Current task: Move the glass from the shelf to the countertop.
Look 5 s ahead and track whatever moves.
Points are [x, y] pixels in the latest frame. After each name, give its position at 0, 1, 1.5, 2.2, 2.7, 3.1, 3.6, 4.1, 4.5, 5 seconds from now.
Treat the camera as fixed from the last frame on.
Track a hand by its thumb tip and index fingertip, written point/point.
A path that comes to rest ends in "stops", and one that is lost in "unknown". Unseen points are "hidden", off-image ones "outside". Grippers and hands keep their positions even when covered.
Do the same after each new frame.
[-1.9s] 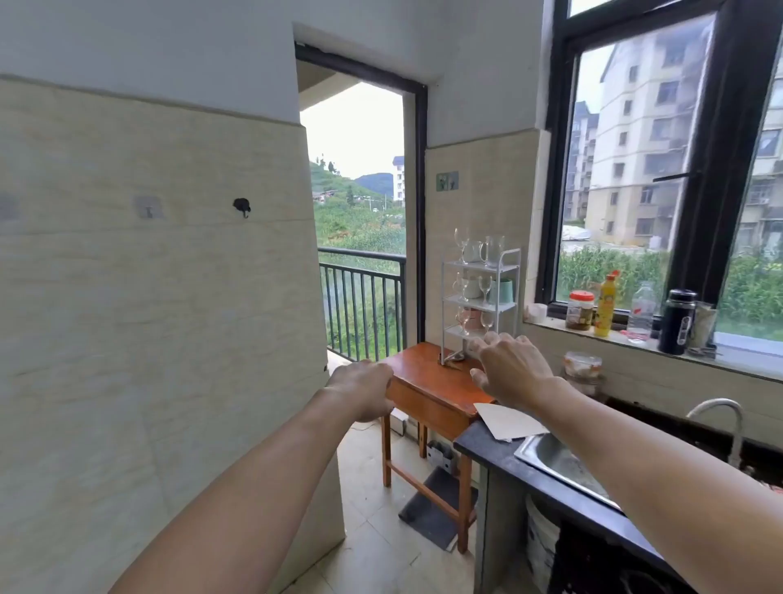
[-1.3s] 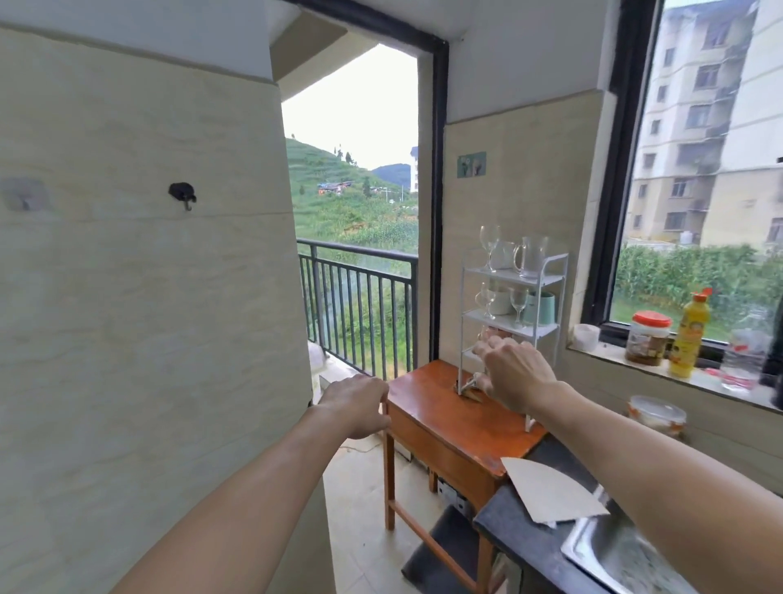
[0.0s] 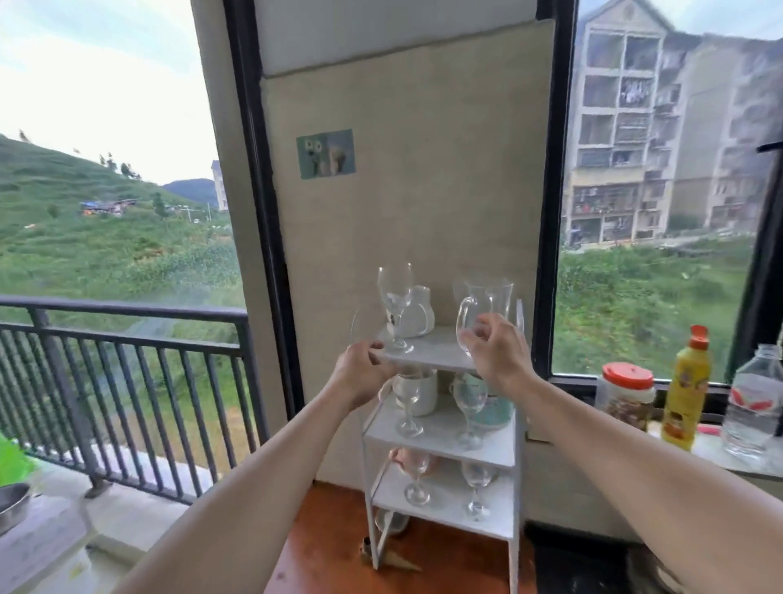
large wine glass: [396, 304] [410, 334] outside hidden hidden hidden hidden hidden hidden hidden
smooth clear glass mug: [487, 316] [501, 366] outside hidden hidden hidden hidden hidden hidden hidden
left hand: [402, 361]/[385, 349] [417, 318]/[435, 325] outside unknown
right hand: [460, 328]/[475, 320] [533, 343]/[521, 370] unknown

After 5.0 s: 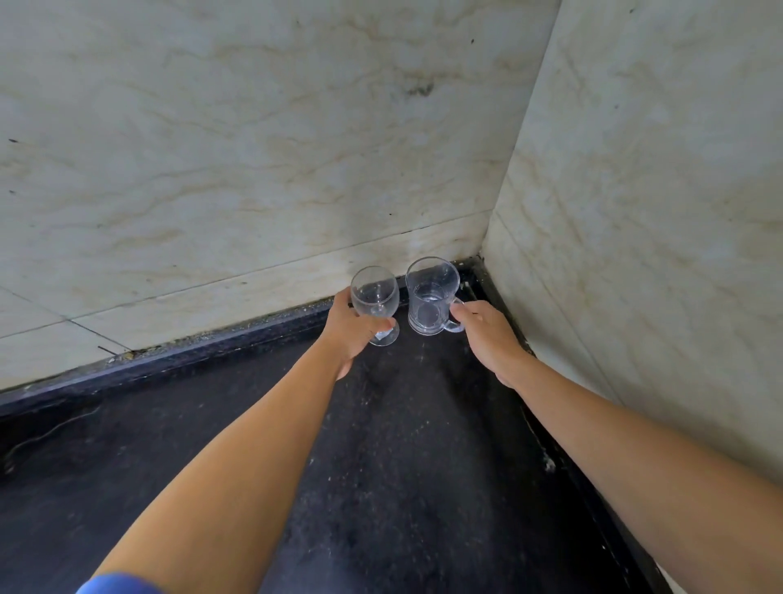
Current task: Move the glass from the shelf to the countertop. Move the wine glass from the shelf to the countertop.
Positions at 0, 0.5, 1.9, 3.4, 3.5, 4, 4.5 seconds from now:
left hand: [396, 328]/[362, 295] [195, 525]/[201, 493] unknown
right hand: [453, 305]/[456, 318] [298, 449]/[305, 448] unknown

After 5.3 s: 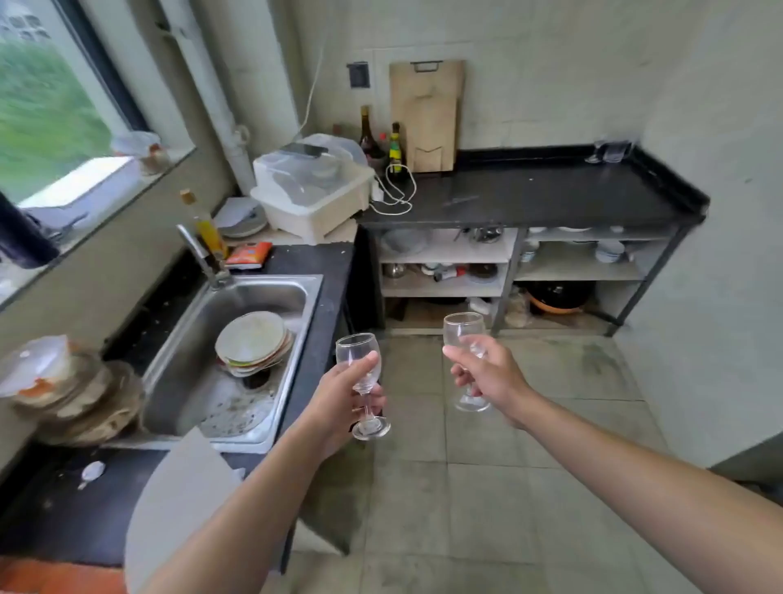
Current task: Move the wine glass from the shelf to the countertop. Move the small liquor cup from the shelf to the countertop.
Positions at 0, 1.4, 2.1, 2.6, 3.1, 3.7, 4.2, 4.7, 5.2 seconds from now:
small stemmed glass: [362, 385] [621, 177] [617, 140] [607, 143] [606, 146] stops
small stemmed glass: [467, 360] [703, 177] [670, 132] [639, 141] [630, 146] stops
left hand: [379, 358]/[377, 370] [641, 165]/[630, 179] [630, 133]/[622, 140] [616, 144]/[607, 142] [613, 149]/[604, 146] [577, 162]/[568, 166] [532, 208]/[516, 213] [539, 337]/[522, 350] [498, 548]/[477, 578]
right hand: [444, 350]/[456, 344] [687, 171]/[695, 178] [657, 132]/[666, 133] [630, 147]/[638, 143] [623, 154]/[630, 149] [593, 167]/[587, 170] [528, 194]/[519, 198] [509, 305]/[492, 313] [420, 486]/[405, 496]

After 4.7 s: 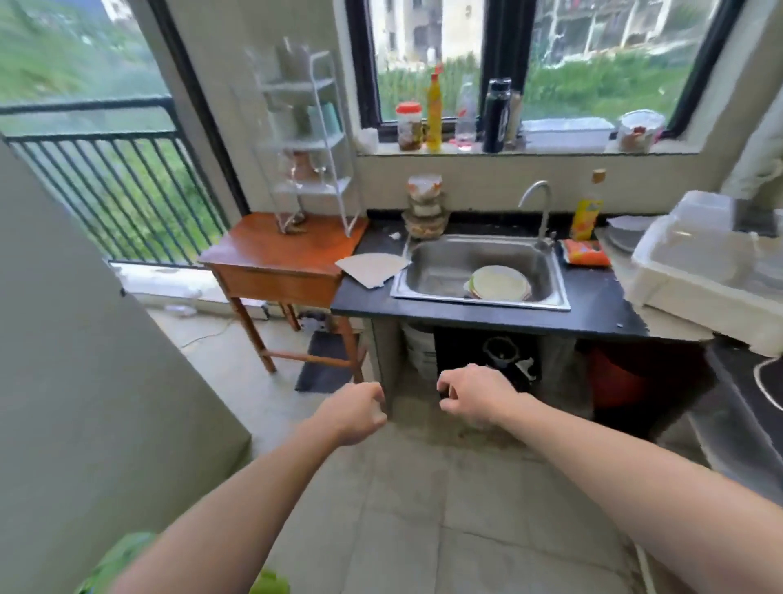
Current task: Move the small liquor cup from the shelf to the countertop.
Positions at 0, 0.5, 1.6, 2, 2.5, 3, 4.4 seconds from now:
small stemmed glass: [294, 173] [294, 173] [294, 173] [294, 173] [300, 172] [310, 191] [631, 573]
small stemmed glass: [322, 171] [322, 171] [322, 171] [322, 171] [322, 172] [333, 206] outside
left hand: [389, 414]/[384, 399] [257, 319]/[255, 314] [259, 195]/[260, 194] [294, 181]/[290, 176] [304, 176]/[305, 172] [314, 198]/[319, 195] outside
right hand: [438, 401]/[437, 389] [298, 293]/[299, 291] [297, 179]/[304, 175] [319, 177]/[339, 171] [316, 170]/[328, 166] [325, 204]/[339, 205] outside

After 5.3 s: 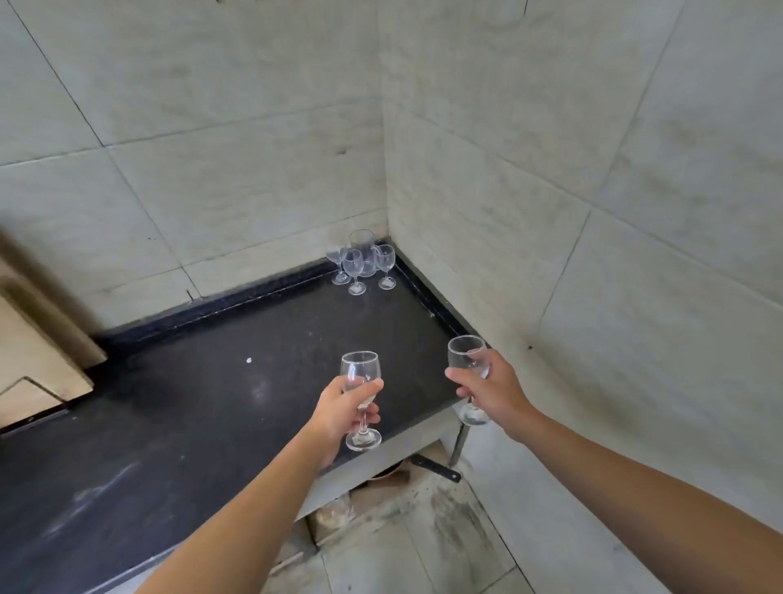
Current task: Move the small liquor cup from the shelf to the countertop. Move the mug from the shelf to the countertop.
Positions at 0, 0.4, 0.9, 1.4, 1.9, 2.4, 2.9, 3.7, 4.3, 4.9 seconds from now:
small stemmed glass: [361, 398] [355, 321] [363, 290] stops
small stemmed glass: [470, 377] [428, 308] [404, 286] stops
left hand: [380, 384]/[370, 386] [371, 313]/[358, 310] [373, 291]/[362, 281] [362, 303]/[351, 299] [270, 409]/[259, 412] outside unknown
right hand: [447, 371]/[464, 355] [408, 303]/[425, 291] [393, 289]/[401, 282] [394, 306]/[405, 303] [302, 371]/[295, 367] outside unknown

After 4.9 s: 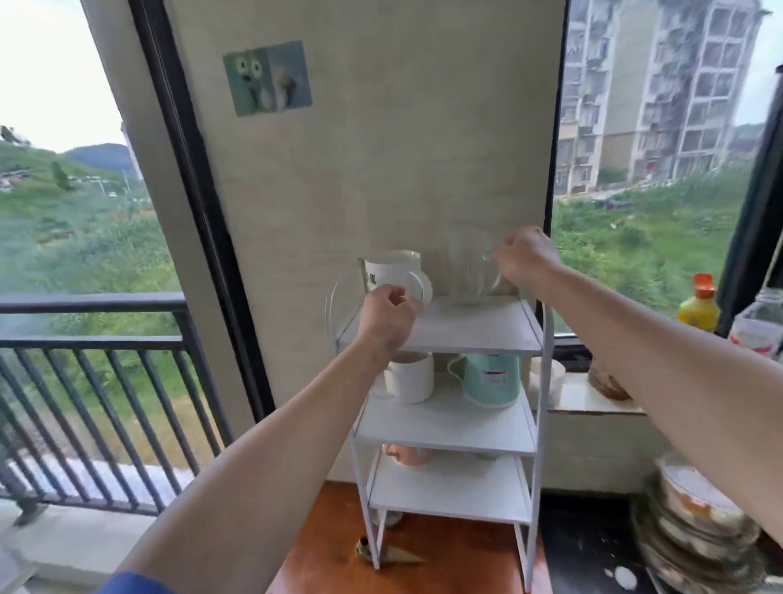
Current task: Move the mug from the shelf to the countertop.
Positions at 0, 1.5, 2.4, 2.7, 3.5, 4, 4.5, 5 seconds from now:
white mug with printed characters: [394, 277] [564, 593] hidden hidden hidden hidden hidden hidden
ribbed clear glass mug: [471, 266] outside hidden hidden hidden hidden hidden hidden
left hand: [419, 301]/[411, 292] [509, 551]/[517, 584] unknown
right hand: [495, 249]/[501, 256] outside unknown

